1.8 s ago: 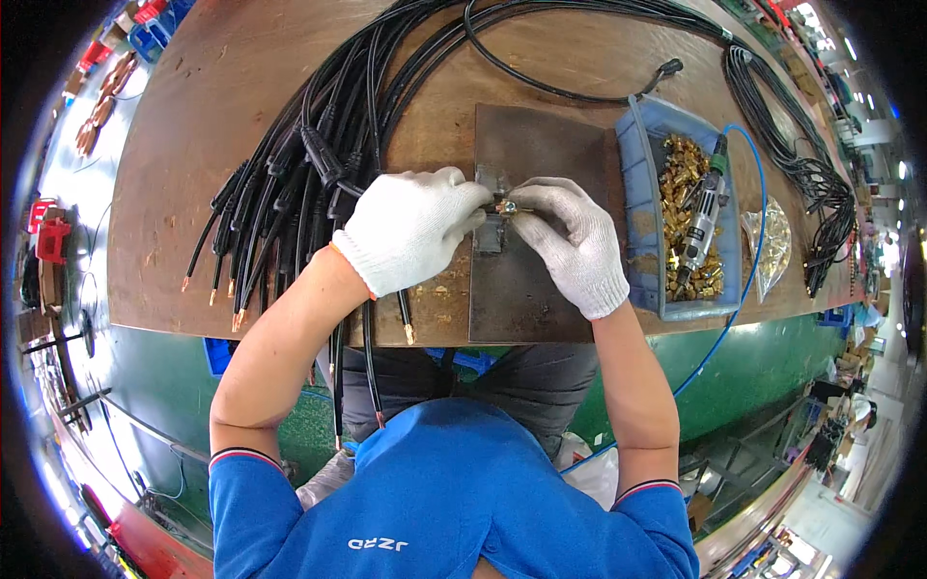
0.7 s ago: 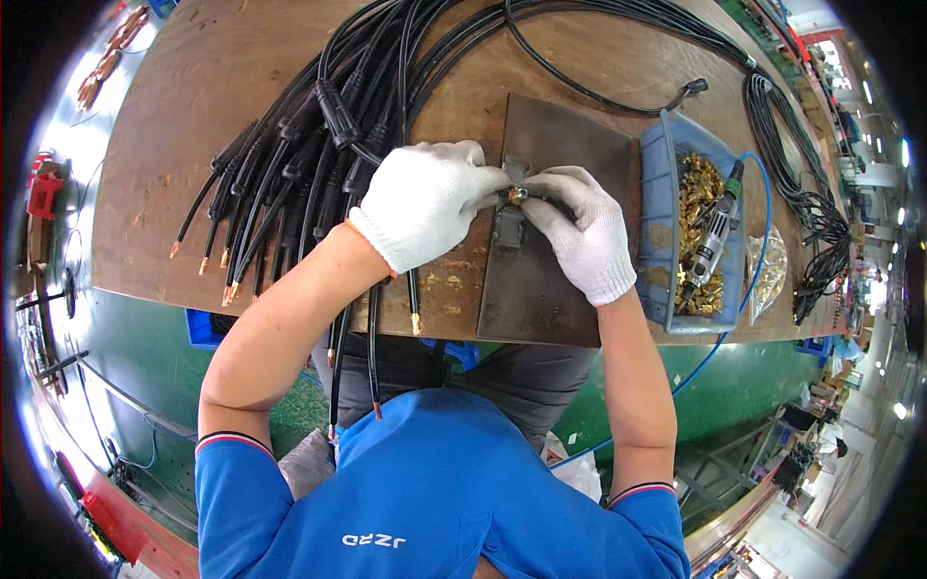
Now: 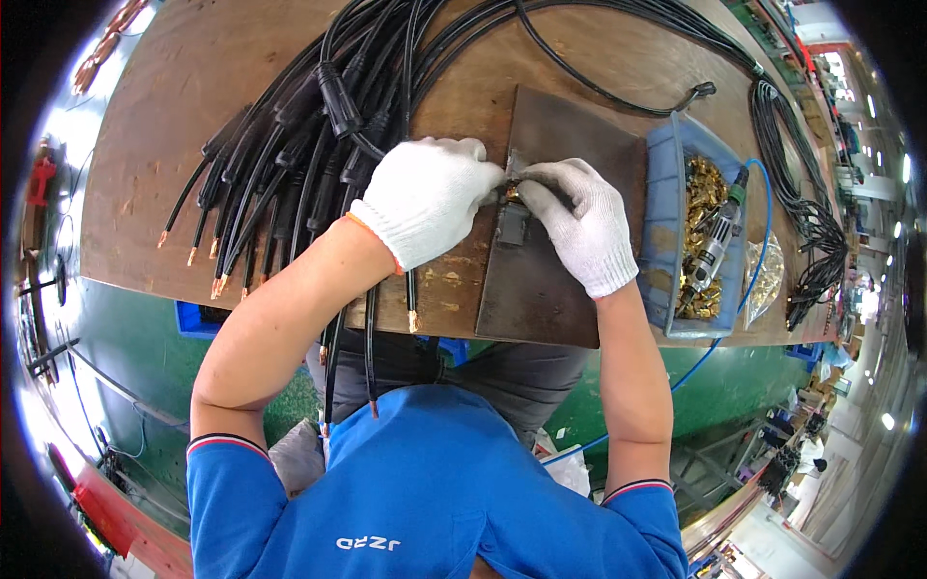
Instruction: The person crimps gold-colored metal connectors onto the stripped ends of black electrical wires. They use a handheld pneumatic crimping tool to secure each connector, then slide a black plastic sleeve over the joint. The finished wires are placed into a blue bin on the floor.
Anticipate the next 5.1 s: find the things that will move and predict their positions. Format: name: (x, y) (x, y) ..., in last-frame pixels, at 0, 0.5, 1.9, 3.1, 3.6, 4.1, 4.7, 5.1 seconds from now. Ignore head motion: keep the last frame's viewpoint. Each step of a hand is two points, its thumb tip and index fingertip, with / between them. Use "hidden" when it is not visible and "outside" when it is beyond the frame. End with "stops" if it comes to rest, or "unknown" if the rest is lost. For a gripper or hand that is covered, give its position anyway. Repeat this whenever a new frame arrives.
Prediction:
silver and green pneumatic tool: (718, 236) (718, 236) (773, 233) (617, 126) (619, 128) (755, 216) (723, 232) (723, 232)
black electrical cable: (369, 148) (373, 153) (360, 148) (364, 148) (364, 143) (356, 138) (373, 151) (388, 157)
gold metal connector: (513, 191) (515, 194) (512, 190) (514, 194) (515, 191) (529, 189) (553, 220) (566, 234)
black plastic sleeve: (338, 101) (338, 101) (338, 101) (338, 101) (338, 101) (338, 101) (351, 108) (368, 114)
left hand: (472, 194)/(488, 180) (470, 195)/(489, 184) (480, 188)/(482, 175) (482, 189)/(485, 179) (482, 184)/(484, 176) (490, 189)/(498, 174) (516, 217)/(522, 201) (530, 239)/(537, 218)
right hand: (529, 190)/(528, 177) (528, 191)/(526, 179) (820, 228)/(812, 188) (518, 144)/(540, 112) (552, 120)/(567, 89) (766, 175)/(765, 184) (627, 219)/(625, 184) (578, 231)/(552, 216)

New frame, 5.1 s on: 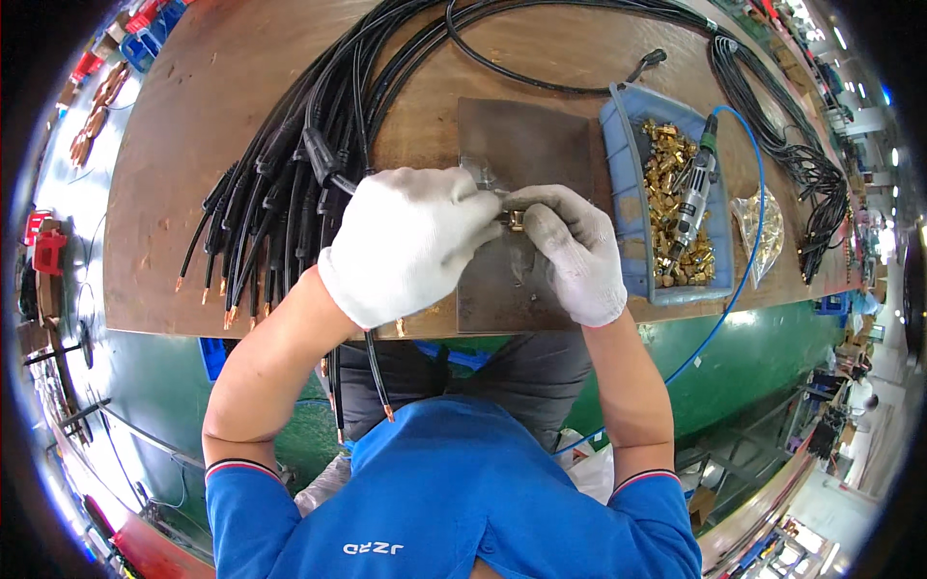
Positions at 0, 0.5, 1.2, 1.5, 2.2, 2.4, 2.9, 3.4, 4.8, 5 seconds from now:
black electrical cable: (345, 185) (455, 186) (500, 219) (500, 237) (506, 241) (506, 242) (458, 240) (456, 242) (353, 84) (394, 27)
gold metal connector: (517, 220) (569, 187) (577, 234) (571, 250) (578, 260) (578, 261) (567, 268) (577, 279) hidden hidden
black plastic sleeve: (319, 153) (343, 170) (425, 202) (452, 226) (481, 238) (479, 240) (515, 258) (526, 266) (485, 135) (490, 104)
left hand: (482, 231)/(483, 210) (365, 210)/(385, 141) (427, 232)/(431, 174) (450, 259)/(453, 194) (464, 264)/(474, 212) (460, 261)/(472, 212) (478, 279)/(494, 226) (480, 282)/(500, 228) (451, 38)/(497, 58) (481, 10)/(509, 59)
right hand: (527, 214)/(504, 208) (587, 172)/(556, 175) (583, 247)/(572, 211) (562, 266)/(569, 236) (563, 274)/(570, 243) (564, 279)/(573, 248) (558, 283)/(561, 257) (557, 288)/(563, 264) (525, 123)/(498, 130) (558, 80)/(525, 81)

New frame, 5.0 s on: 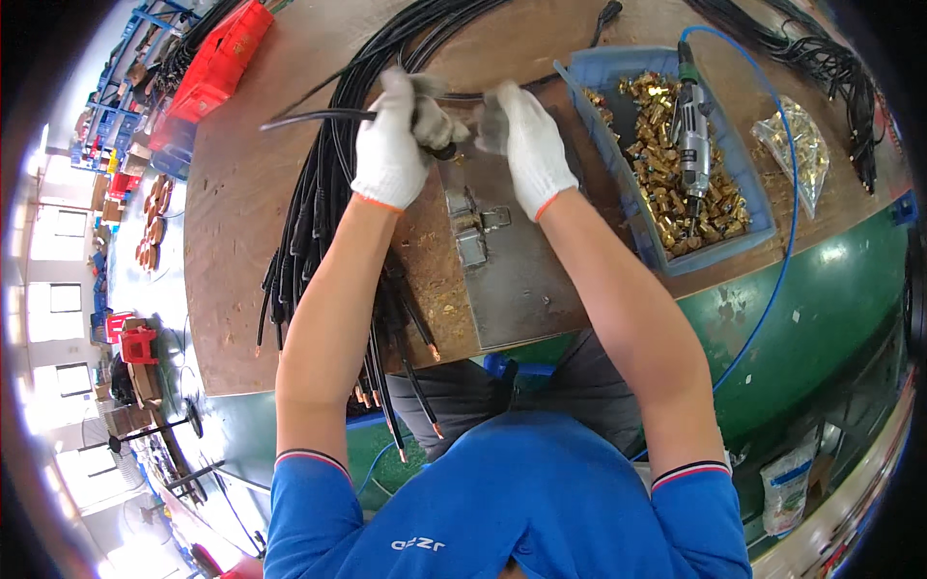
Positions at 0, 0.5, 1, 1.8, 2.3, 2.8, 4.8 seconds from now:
black electrical cable: (333, 114) (419, 101) (327, 150) (360, 200) (370, 201) (464, 98) (464, 98)
gold metal connector: hidden hidden hidden (436, 274) (448, 260) outside hidden
black plastic sleeve: (435, 142) (435, 152) (435, 161) (448, 240) (463, 234) (582, 15) (582, 15)
left hand: (388, 67)/(440, 92) (470, 114)/(484, 109) (397, 111)/(424, 131) (387, 183)/(462, 183) (409, 183)/(479, 181) (318, 203)/(389, 187) (430, 289)/(457, 267)
right hand: (506, 84)/(484, 98) (450, 99)/(431, 115) (506, 100)/(496, 101) (430, 291)/(428, 234) (435, 280)/(436, 226) (641, 49)/(631, 32) (475, 288)/(500, 288)

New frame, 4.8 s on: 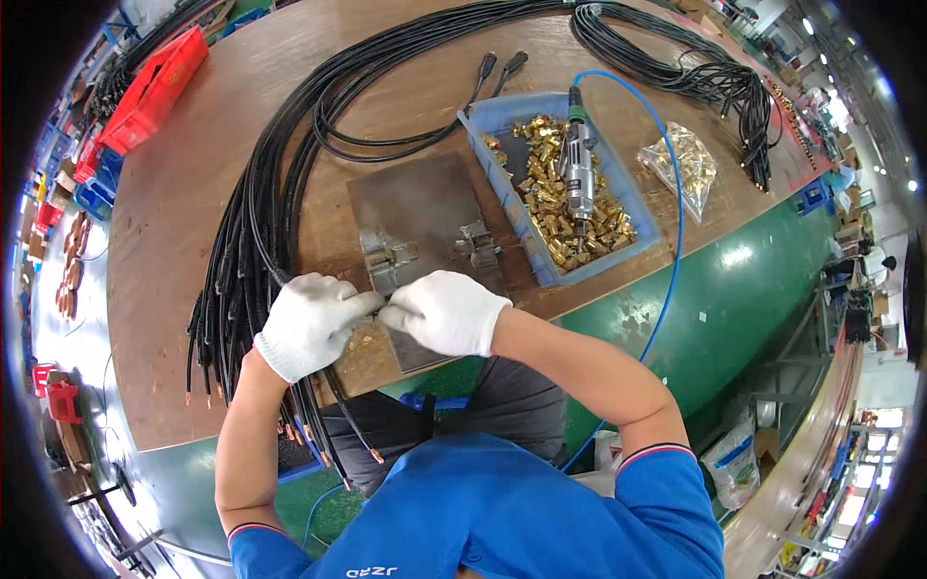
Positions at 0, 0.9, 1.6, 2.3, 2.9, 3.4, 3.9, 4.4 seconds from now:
gold metal connector: hidden hidden (437, 228) (413, 244) (414, 250) (394, 260) (384, 252) (384, 256)
left hand: (349, 322)/(372, 300) (369, 287)/(380, 262) (352, 286)/(380, 252) (352, 277)/(380, 235) (352, 285)/(387, 242) (368, 281)/(367, 263) (364, 269)/(361, 253) (358, 276)/(362, 260)
right hand: (390, 319)/(411, 319) (522, 124)/(528, 123) (454, 219)/(439, 211) (430, 238)/(416, 231) (430, 241)/(420, 237) (406, 254)/(402, 252) (394, 246)/(395, 237) (393, 249)/(394, 237)

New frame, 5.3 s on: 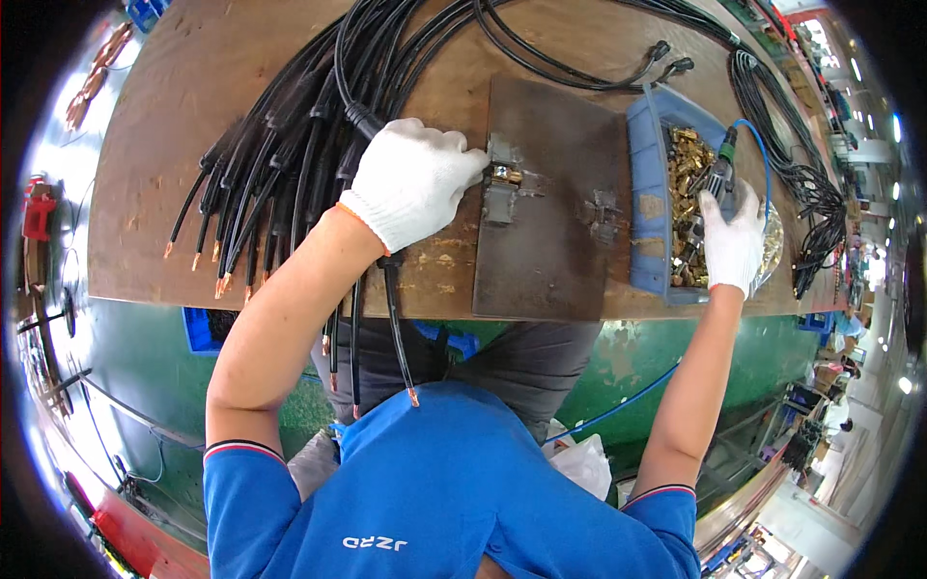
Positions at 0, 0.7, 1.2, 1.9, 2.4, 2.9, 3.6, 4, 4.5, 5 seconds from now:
silver and green pneumatic tool: (716, 188) (774, 206) (639, 111) (590, 95) (599, 103) (731, 175) (708, 195) stops
black electrical cable: (377, 132) (376, 127) (372, 130) (371, 131) (370, 127) (363, 115) (385, 123) (382, 130) (501, 178) (522, 196)
gold metal connector: (505, 175) (507, 173) (504, 175) (502, 176) (500, 174) (514, 169) (551, 189) (542, 201) (579, 189) (579, 215)
black plastic sleeve: (365, 122) (366, 116) (363, 120) (362, 120) (360, 116) (360, 106) (378, 112) (375, 118) (421, 151) (459, 180)
left hand: (461, 175)/(470, 163) (471, 174)/(476, 161) (468, 177)/(473, 162) (462, 176)/(474, 161) (461, 175)/(471, 160) (472, 172)/(478, 154) (517, 197)/(522, 178) (493, 216)/(510, 192) (403, 175)/(438, 120) (451, 199)/(480, 148)
right hand: (708, 194)/(743, 182) (824, 198)/(810, 171) (596, 88)/(612, 62) (508, 120)/(533, 78) (523, 96)/(536, 65) (731, 139)/(736, 148) (574, 190)/(552, 170) (558, 194)/(527, 190) (604, 182)/(570, 172) (579, 237)/(587, 194)

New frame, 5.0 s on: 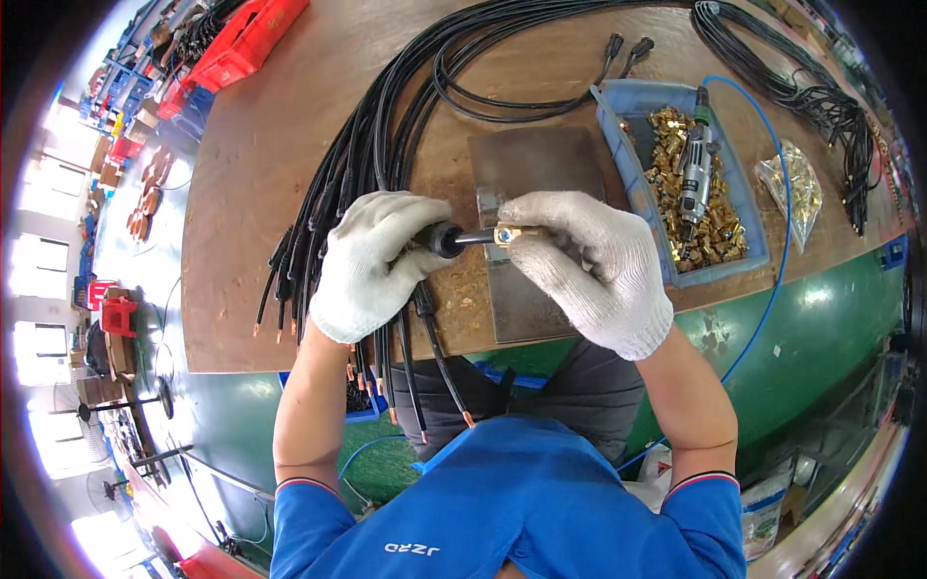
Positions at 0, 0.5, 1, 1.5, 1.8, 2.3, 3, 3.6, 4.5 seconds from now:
black electrical cable: (475, 236) (469, 256) (426, 251) (418, 247) (418, 243) (364, 194) (399, 91) (423, 99) (390, 180)
gold metal connector: (508, 236) (501, 255) (497, 256) (509, 249) (510, 250) hidden hidden hidden (486, 247)
black plastic sleeve: (437, 239) (447, 252) (463, 255) (482, 252) (484, 252) hidden hidden (463, 125) (463, 232)
left hand: (440, 254)/(441, 211) (454, 275)/(456, 224) (458, 272)/(469, 228) (468, 269)/(478, 227) (459, 274)/(481, 228) (463, 239)/(489, 153) (481, 104)/(494, 126) (486, 126)/(506, 117) (398, 175)/(462, 183)
right hand: (514, 253)/(510, 217) (515, 274)/(513, 245) (509, 275)/(514, 252) (520, 262)/(523, 246) (521, 262)/(523, 243) (480, 204)/(481, 202) (488, 97)/(466, 118) (484, 111)/(466, 119) (454, 272)/(464, 213)

